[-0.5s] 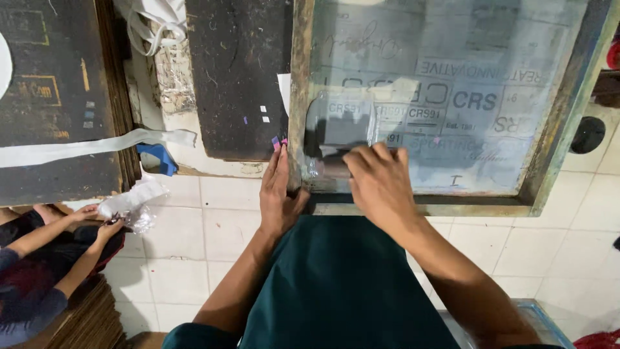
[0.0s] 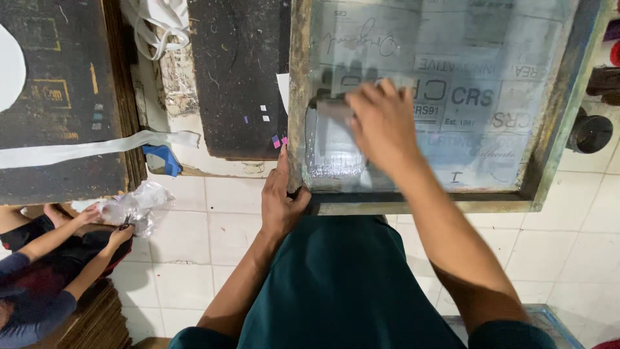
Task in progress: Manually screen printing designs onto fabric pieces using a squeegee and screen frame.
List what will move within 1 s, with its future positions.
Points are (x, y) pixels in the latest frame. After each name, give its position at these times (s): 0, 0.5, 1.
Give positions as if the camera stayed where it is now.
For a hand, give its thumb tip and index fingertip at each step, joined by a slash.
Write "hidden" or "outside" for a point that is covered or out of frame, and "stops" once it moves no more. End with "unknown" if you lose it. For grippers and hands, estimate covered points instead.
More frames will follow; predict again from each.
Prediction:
wooden screen printing frame: (436, 87) (438, 100) (505, 80)
small brown squeegee: (343, 110) (345, 196) (388, 187)
left hand: (300, 187)/(282, 150) (308, 194)/(287, 152) (371, 187)/(342, 139)
right hand: (347, 118)/(346, 103) (498, 165)/(549, 150) (584, 178)/(580, 198)

